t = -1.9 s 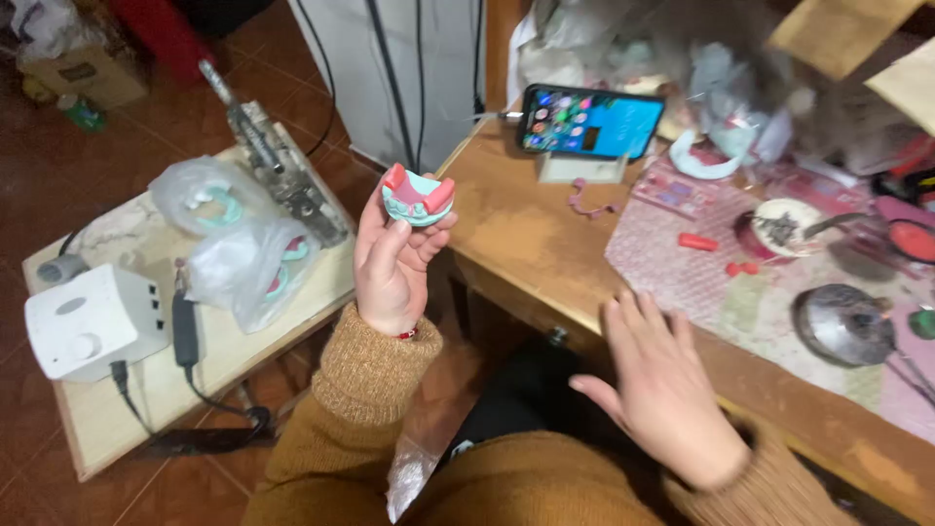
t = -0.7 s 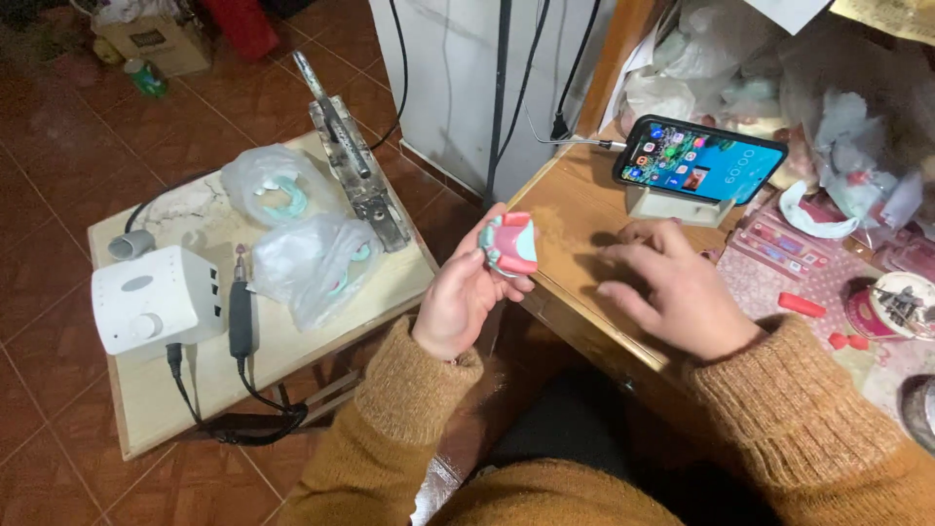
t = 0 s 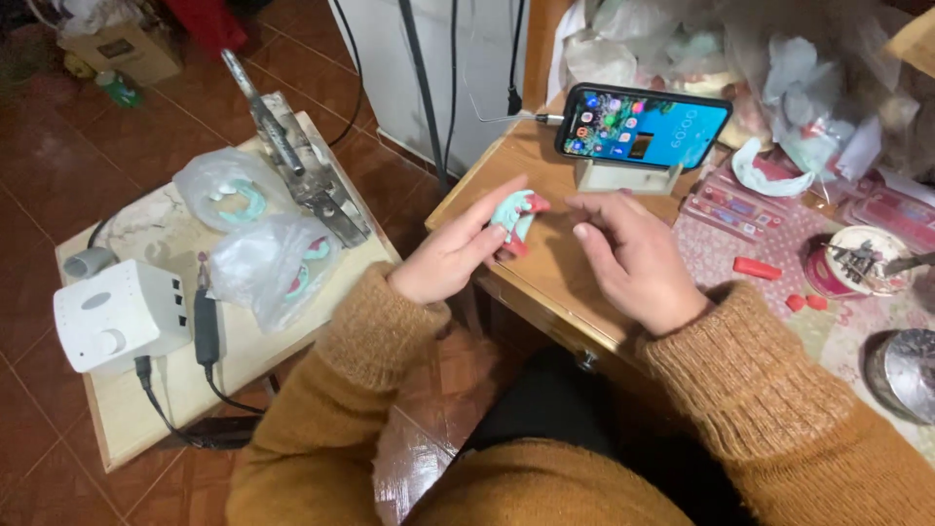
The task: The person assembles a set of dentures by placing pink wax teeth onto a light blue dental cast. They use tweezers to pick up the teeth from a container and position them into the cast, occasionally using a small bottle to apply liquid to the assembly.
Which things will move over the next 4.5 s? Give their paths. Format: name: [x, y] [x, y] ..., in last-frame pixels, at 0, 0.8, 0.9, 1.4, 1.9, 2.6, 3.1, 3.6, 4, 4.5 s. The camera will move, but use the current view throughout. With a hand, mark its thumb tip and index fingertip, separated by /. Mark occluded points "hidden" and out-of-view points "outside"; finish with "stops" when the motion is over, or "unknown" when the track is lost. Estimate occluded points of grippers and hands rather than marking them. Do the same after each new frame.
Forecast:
light blue upper dental cast with wax rims: [516, 219] [540, 220] [542, 218] [528, 219] [527, 223] [525, 222] [535, 218] [534, 218] [535, 221] [523, 222]
left hand: [501, 232]/[520, 185] [530, 238]/[565, 201] [534, 241]/[568, 203] [488, 236]/[516, 215] [487, 232]/[514, 220] [489, 230]/[512, 221] [501, 242]/[530, 230] [501, 236]/[528, 230] [493, 237]/[524, 226] [491, 235]/[514, 234]
right hand: [579, 235]/[571, 208] [595, 214]/[591, 195] [593, 216]/[588, 199] [567, 246]/[543, 216] [568, 246]/[535, 219] [570, 250]/[534, 218] [584, 232]/[557, 213] [586, 245]/[553, 221] [575, 242]/[554, 221] [569, 240]/[543, 227]

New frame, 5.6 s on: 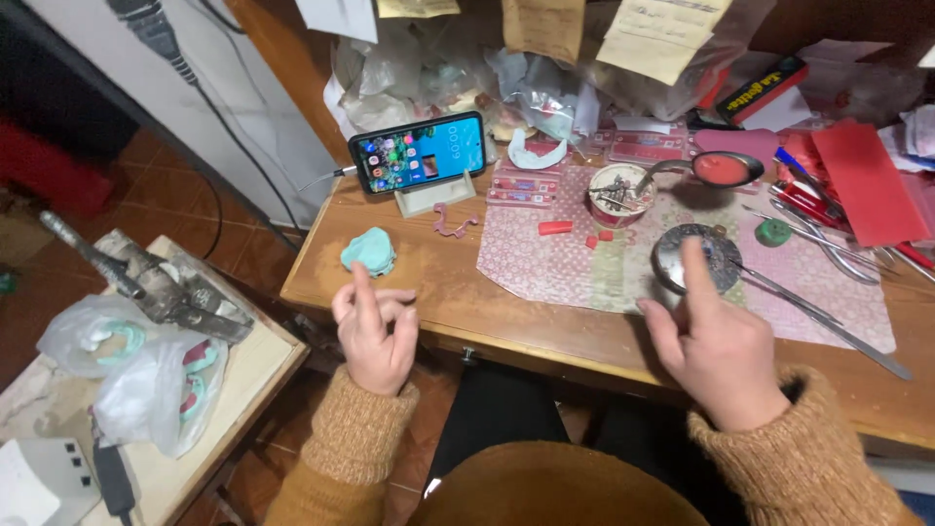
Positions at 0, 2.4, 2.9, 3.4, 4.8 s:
light blue horseshoe-shaped lower dental cast: [117, 343] hidden hidden hidden outside
translucent plastic bag: [93, 336] [92, 320] [95, 320] [90, 315] [67, 360]
left hand: [408, 308]/[351, 260] [124, 318]/[117, 320] [112, 340]/[101, 338] [91, 330]/[58, 340] outside

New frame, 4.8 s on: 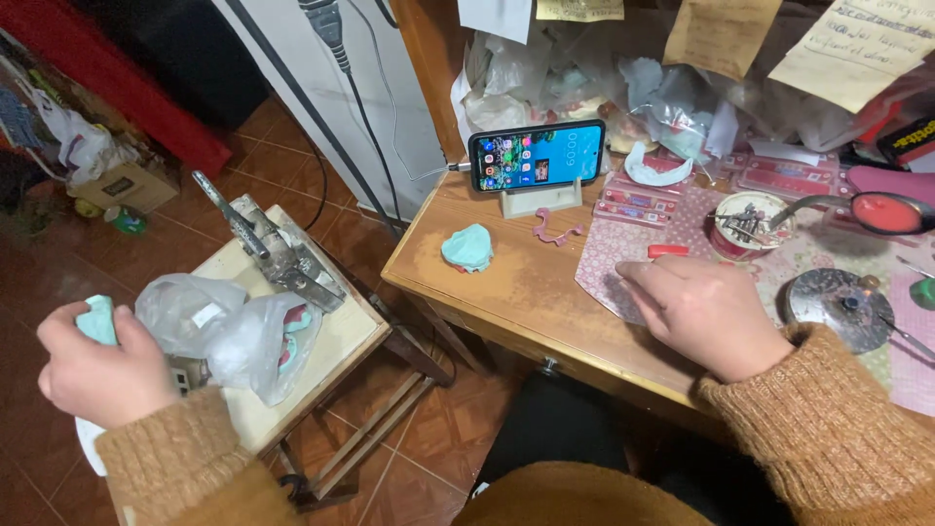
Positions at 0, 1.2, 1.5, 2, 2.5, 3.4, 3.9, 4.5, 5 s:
light blue horseshoe-shaped lower dental cast: [96, 320] [619, 294] [619, 294] [628, 297] [616, 301] [686, 314] stops
dark pink curved denture base: [551, 232] [569, 234] [588, 253] [627, 288] [620, 292] [694, 310] stops
small pink-red wax piece: hidden hidden hidden hidden [704, 278] [704, 278] [687, 279] [663, 279] [636, 293]
left hand: [134, 320]/[106, 312] [559, 247]/[553, 247] [597, 260]/[584, 270] [620, 325]/[617, 297] [587, 325]/[594, 302] [698, 326]/[689, 302] [721, 282]/[720, 270] [667, 282]/[673, 268] [636, 303]/[639, 287]
right hand: [628, 290]/[628, 274] [668, 281]/[668, 262] [671, 281]/[671, 266] [667, 283]/[670, 269] [638, 332]/[621, 306] [759, 373]/[757, 358] [792, 377]/[794, 366] outside outside

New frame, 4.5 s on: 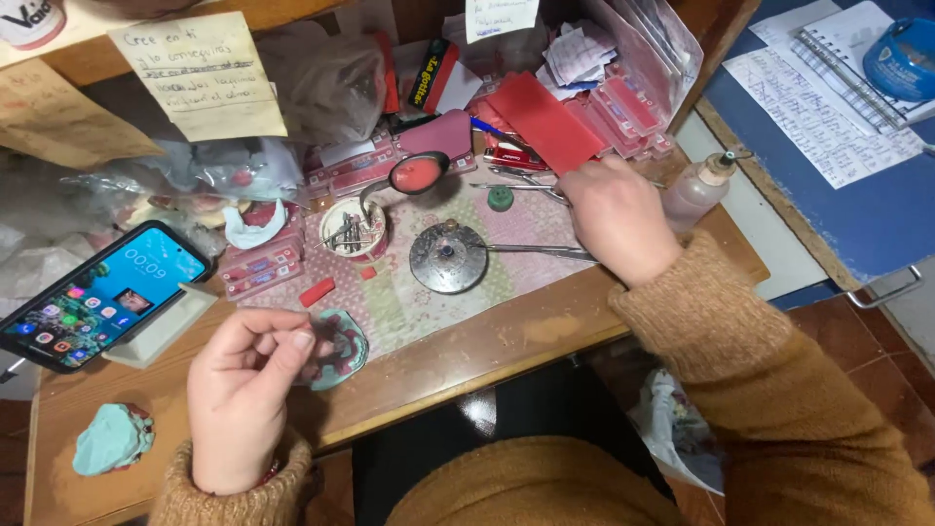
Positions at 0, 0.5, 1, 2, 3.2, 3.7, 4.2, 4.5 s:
dark pink curved denture base: [345, 348] [345, 348] [345, 348] [345, 348] [331, 347] [347, 352] [375, 336] [375, 338]
small pink-red wax piece: [310, 330] [304, 356] [340, 354] [421, 347] [448, 238] [453, 238] stops
metal wax carving tool: [538, 248] [538, 248] [520, 249] [519, 309] [523, 246] [524, 233] stops
left hand: [301, 339]/[300, 322] [298, 373]/[291, 357] [299, 363]/[307, 342] [425, 359]/[416, 334] [351, 365]/[307, 322] [330, 388]/[305, 354] [364, 371]/[332, 336] [366, 376]/[335, 334]
right hand: [578, 200]/[573, 194] [604, 249]/[599, 241] [546, 247]/[541, 235] [485, 315]/[490, 309] [494, 250]/[495, 237] [495, 232]/[500, 234] [500, 228]/[500, 222] [503, 232]/[506, 221]

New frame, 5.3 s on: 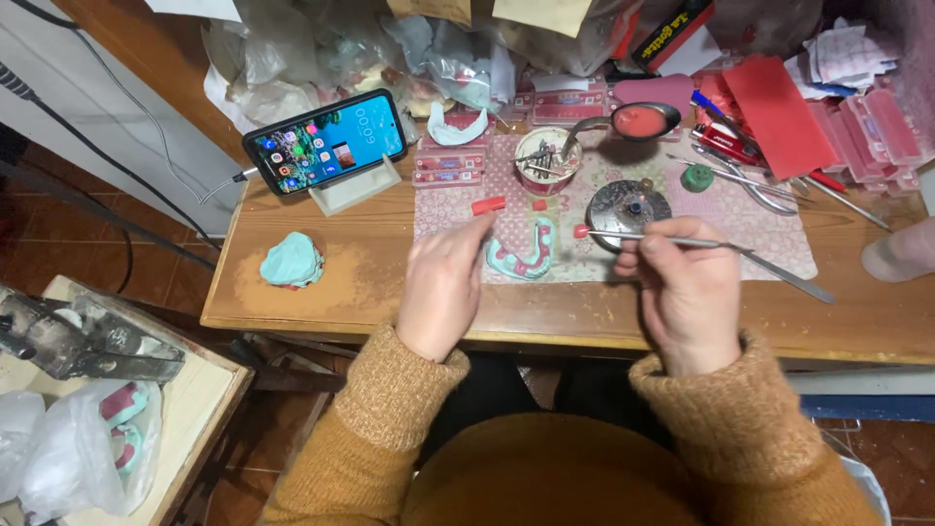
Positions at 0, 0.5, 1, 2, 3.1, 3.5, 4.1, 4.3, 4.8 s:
small pink-red wax piece: [580, 231] [566, 235] [566, 242] [559, 248] [572, 257] [576, 260] [573, 275] [571, 282] [576, 270]
metal wax carving tool: [665, 240] [654, 240] [652, 245] [781, 207] [783, 229] stops
left hand: [478, 257]/[490, 218] [576, 269]/[571, 214] [572, 257]/[570, 231] [556, 251]/[550, 233] [572, 267]/[580, 244] [579, 267]/[577, 244] [578, 283]/[575, 264] [577, 290]/[571, 271] [581, 278]/[579, 256]
right hand: [656, 234]/[659, 233] [639, 239]/[637, 233] [634, 247]/[632, 238] [780, 212]/[778, 220] [583, 270]/[573, 255] [587, 263]/[567, 266] [580, 277]/[567, 289] [578, 283]/[568, 297] [586, 270]/[568, 278]

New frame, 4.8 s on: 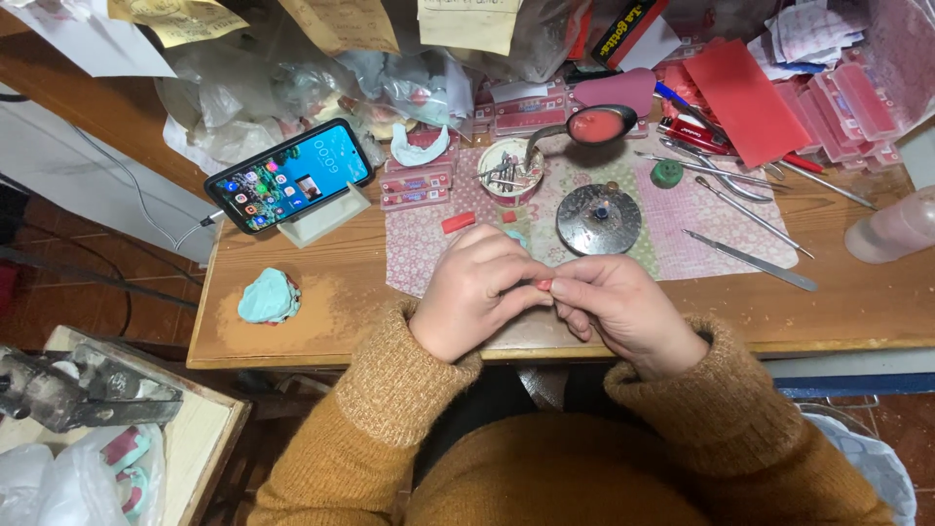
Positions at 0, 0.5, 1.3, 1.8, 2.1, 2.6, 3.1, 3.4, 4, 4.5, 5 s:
light blue horseshoe-shaped lower dental cast: [516, 237] [516, 237] [516, 237] [516, 237] [516, 237] [495, 283] [481, 308] stops
dark pink curved denture base: hidden hidden [512, 259] [512, 259] [512, 259] [496, 289] [472, 281] stops
small pink-red wax piece: [545, 285] [537, 293] hidden hidden [569, 286] [610, 209] [483, 316] stops
left hand: [548, 295]/[543, 274] [537, 305]/[527, 286] [543, 347]/[540, 327] [541, 350]/[547, 330] [511, 345]/[514, 293] [465, 313]/[457, 279] [481, 339]/[461, 307] [483, 340]/[455, 307] [484, 340]/[456, 310] [484, 341]/[457, 307] [484, 341]/[456, 301]
right hand: [557, 282]/[542, 292] [549, 304]/[541, 279] [553, 338]/[544, 320] [552, 349]/[541, 333] [581, 293]/[582, 281] [614, 219]/[623, 204] [487, 322]/[495, 306] [486, 324]/[494, 306] [492, 323]/[488, 308] [492, 327]/[479, 313] [489, 326]/[479, 310]

